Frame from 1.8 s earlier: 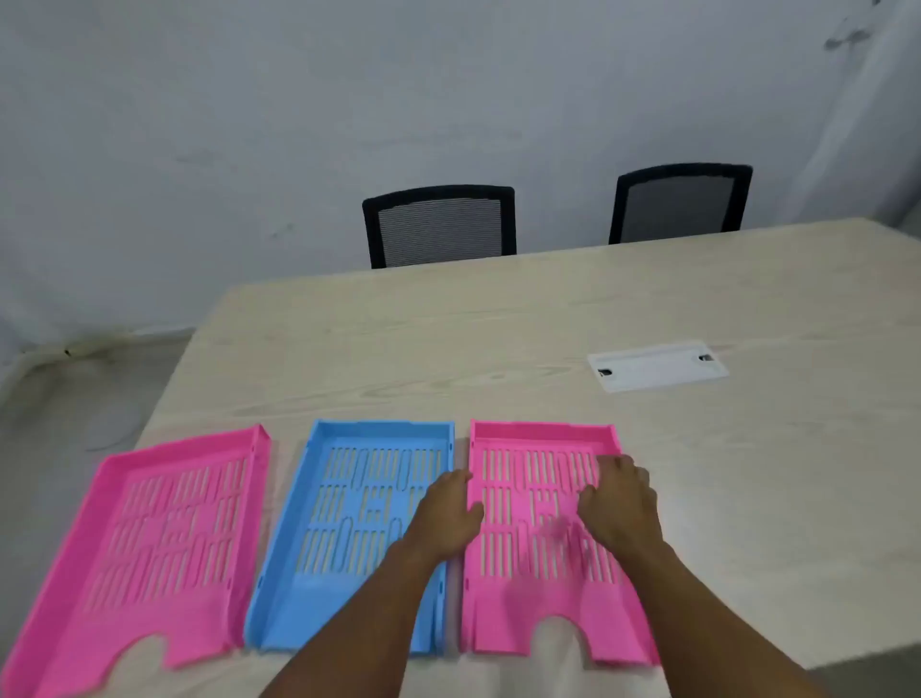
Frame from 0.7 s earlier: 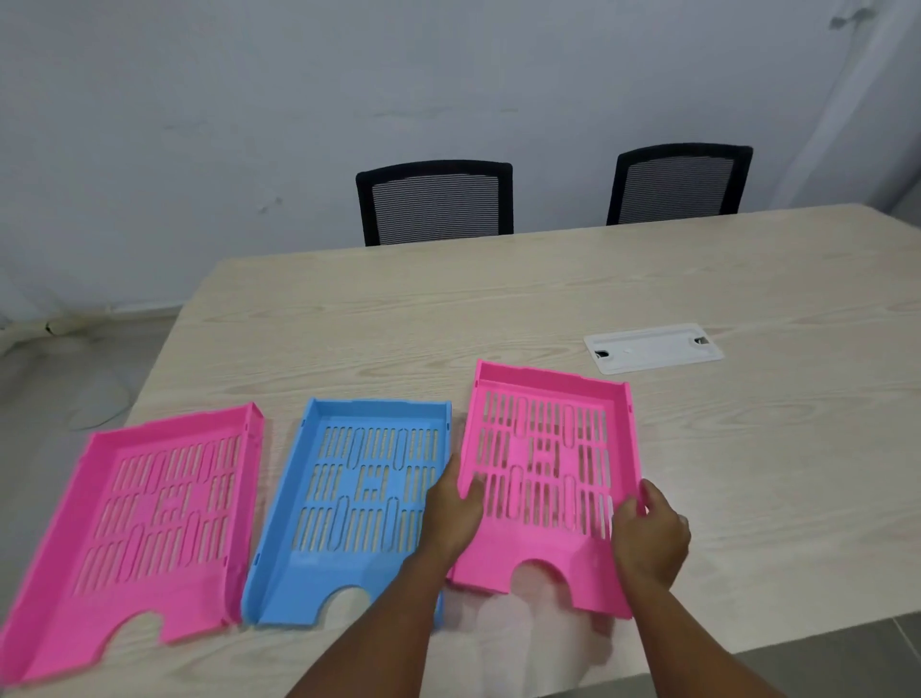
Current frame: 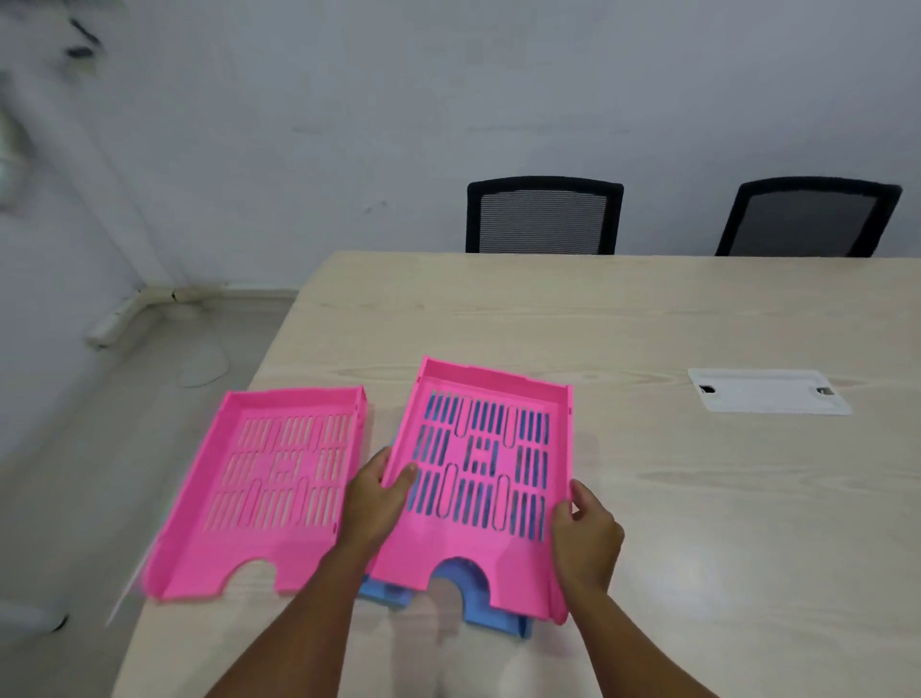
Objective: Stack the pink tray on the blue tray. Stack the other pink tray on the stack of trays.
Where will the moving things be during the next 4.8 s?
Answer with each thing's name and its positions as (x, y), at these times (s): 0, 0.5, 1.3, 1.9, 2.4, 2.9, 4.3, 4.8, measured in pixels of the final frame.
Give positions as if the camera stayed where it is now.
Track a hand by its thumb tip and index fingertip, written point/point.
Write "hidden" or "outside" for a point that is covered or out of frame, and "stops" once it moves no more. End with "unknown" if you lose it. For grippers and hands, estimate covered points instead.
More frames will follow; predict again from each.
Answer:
pink plastic tray: (479, 475) (462, 486) (461, 477) (508, 469) (511, 462) stops
blue plastic tray: (472, 499) (472, 499) (472, 499) (506, 487) stops
pink plastic tray: (278, 481) (278, 481) (278, 481) (278, 481) (278, 481) (278, 481) (319, 462) (385, 419)
left hand: (414, 467)/(396, 448) (394, 471)/(380, 460) (398, 466)/(378, 448) (455, 493)/(420, 459) (457, 478)/(428, 445) (361, 475)/(359, 466) (207, 516)/(218, 487) (282, 460)/(281, 443)
right hand: (570, 507)/(569, 480) (545, 512)/(551, 483) (542, 506)/(551, 471) (598, 507)/(596, 472) (576, 483)/(577, 450) (444, 467)/(442, 447) (385, 470)/(381, 466) (459, 423)/(471, 406)

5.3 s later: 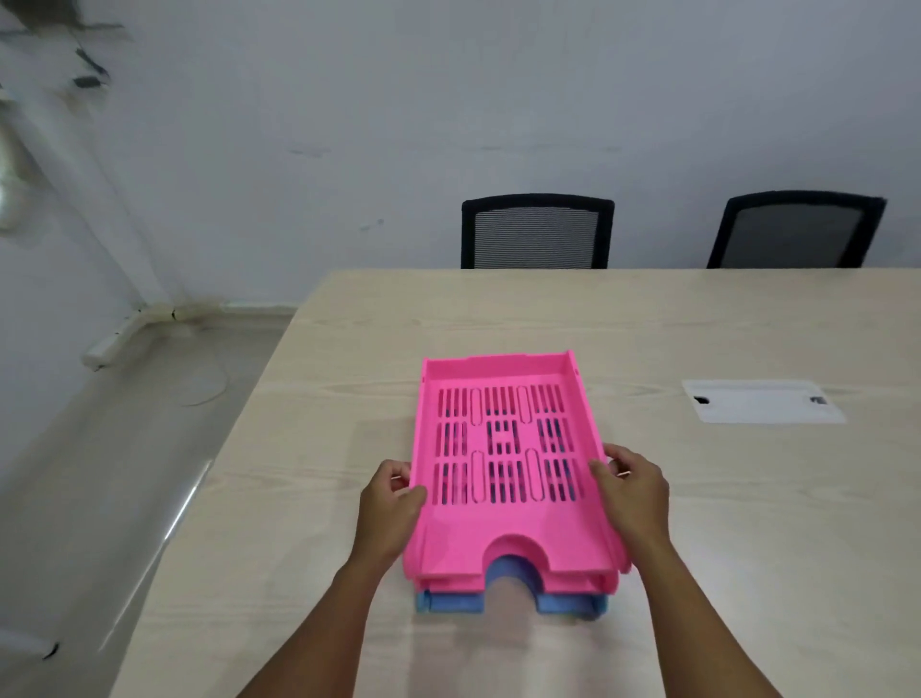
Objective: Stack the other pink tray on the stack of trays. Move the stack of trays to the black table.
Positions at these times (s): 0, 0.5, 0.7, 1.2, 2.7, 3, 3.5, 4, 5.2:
pink plastic tray: (505, 481) (505, 481) (505, 481) (505, 481) (508, 474) (502, 489) (414, 532) (171, 657) outside
blue plastic tray: (505, 499) (505, 499) (505, 499) (505, 499) (507, 495) (501, 510) (419, 548) (197, 666) outside
pink plastic tray: (504, 453) (506, 454) (514, 455) (506, 452) (507, 456) (499, 470) (405, 511) (149, 643) outside
left hand: (416, 495)/(413, 488) (419, 491)/(415, 487) (434, 497)/(427, 490) (425, 485)/(422, 474) (453, 457)/(454, 460) (438, 473)/(445, 478) (338, 557)/(339, 545) outside outside
right hand: (598, 460)/(595, 446) (598, 464)/(597, 449) (608, 462)/(608, 449) (599, 463)/(595, 451) (587, 450)/(561, 470) (584, 461)/(562, 475) (490, 484)/(473, 493) (228, 563)/(228, 579) outside

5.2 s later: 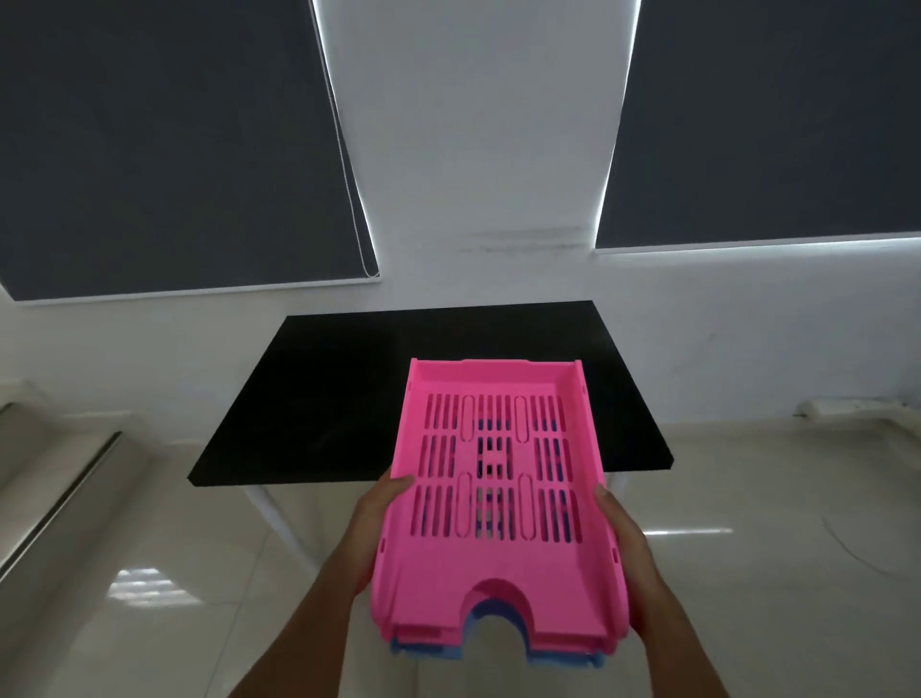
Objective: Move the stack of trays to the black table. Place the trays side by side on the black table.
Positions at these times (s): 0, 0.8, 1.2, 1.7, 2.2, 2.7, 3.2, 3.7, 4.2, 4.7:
pink plastic tray: (494, 499) (441, 381) (441, 362) (445, 350) stops
blue plastic tray: (494, 517) (445, 400) (445, 383) (445, 372) stops
pink plastic tray: (494, 481) (446, 377) (444, 360) (445, 345) (449, 330) (524, 330) (563, 355) (563, 377) stops
left hand: (418, 484)/(435, 480) (388, 355)/(395, 359) (391, 340)/(399, 345) (396, 329)/(391, 309) (401, 313)/(410, 300) (475, 309)/(478, 293) (522, 325)/(525, 313) (526, 348)/(529, 341) (524, 352)/(522, 346) (521, 332)/(516, 324)
right hand: (589, 490)/(558, 500) (489, 362)/(481, 373) (482, 334)/(476, 350) (484, 323)/(487, 326) (492, 313)/(488, 292) (572, 309)/(566, 300) (624, 341)/(611, 338) (624, 359)/(611, 354) (621, 361)/(610, 358) (616, 343)/(611, 340)

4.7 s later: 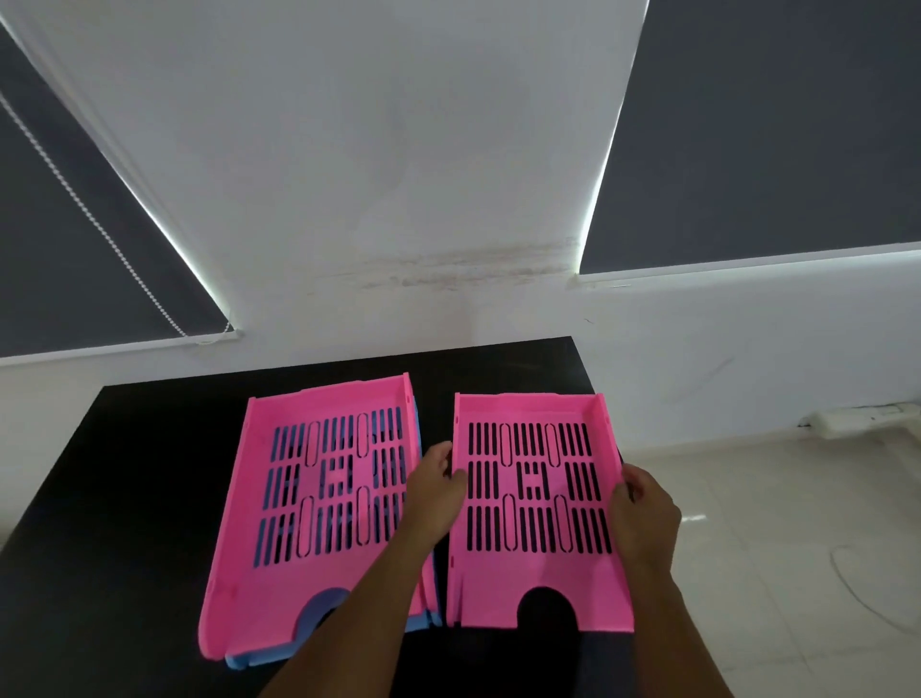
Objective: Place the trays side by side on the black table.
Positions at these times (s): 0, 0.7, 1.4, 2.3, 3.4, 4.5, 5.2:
pink plastic tray: (335, 499) (335, 499) (284, 489) (102, 575) (110, 575) (162, 540) (176, 517)
blue plastic tray: (344, 515) (344, 515) (344, 515) (344, 515) (344, 515) (347, 514) (352, 498)
pink plastic tray: (534, 498) (537, 498) (537, 498) (537, 498) (537, 498) (512, 484) (516, 480)
left hand: (462, 471)/(453, 442) (246, 496)/(244, 465) (178, 516)/(192, 505) outside (200, 552)/(190, 519) (247, 544)/(235, 499) (256, 524)/(246, 480)
right hand: (625, 485)/(612, 470) (412, 476)/(429, 450) (366, 486)/(364, 464) (174, 563)/(167, 553) (329, 511)/(336, 495) (420, 528)/(436, 497) (426, 517)/(433, 507)

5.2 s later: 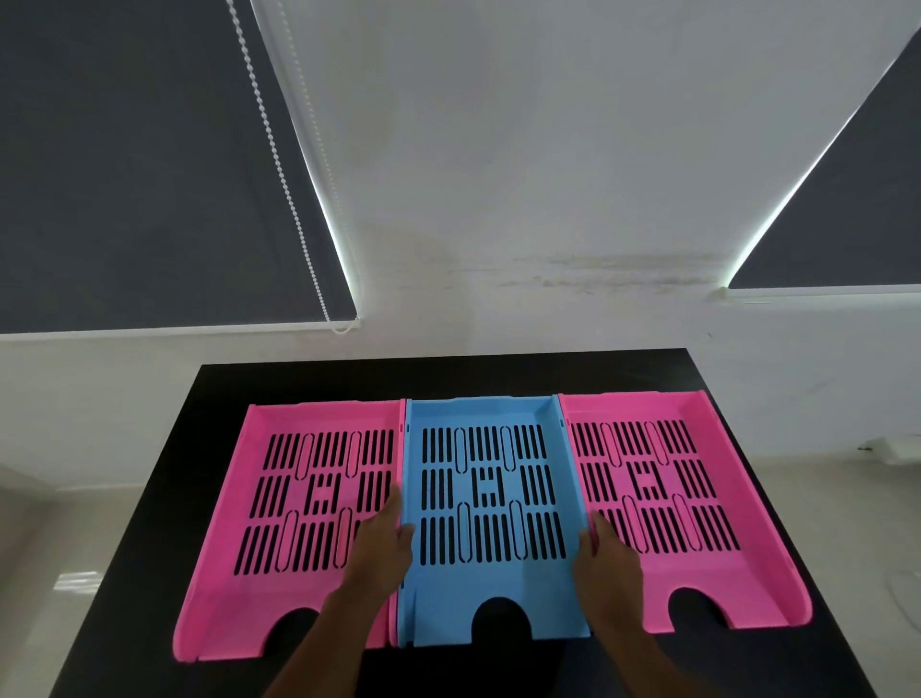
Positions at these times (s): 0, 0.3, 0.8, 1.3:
pink plastic tray: (319, 514) (331, 478) (343, 431) (342, 435)
blue plastic tray: (491, 505) (490, 477) (490, 435) (490, 433)
pink plastic tray: (653, 498) (648, 474) (635, 431) (635, 427)
left hand: (410, 528)/(391, 481) (413, 494)/(396, 451) (419, 446)/(402, 408) (424, 463)/(412, 432)
right hand: (587, 534)/(585, 523) (582, 503)/(582, 491) (573, 454)/(572, 450) (576, 472)/(572, 470)

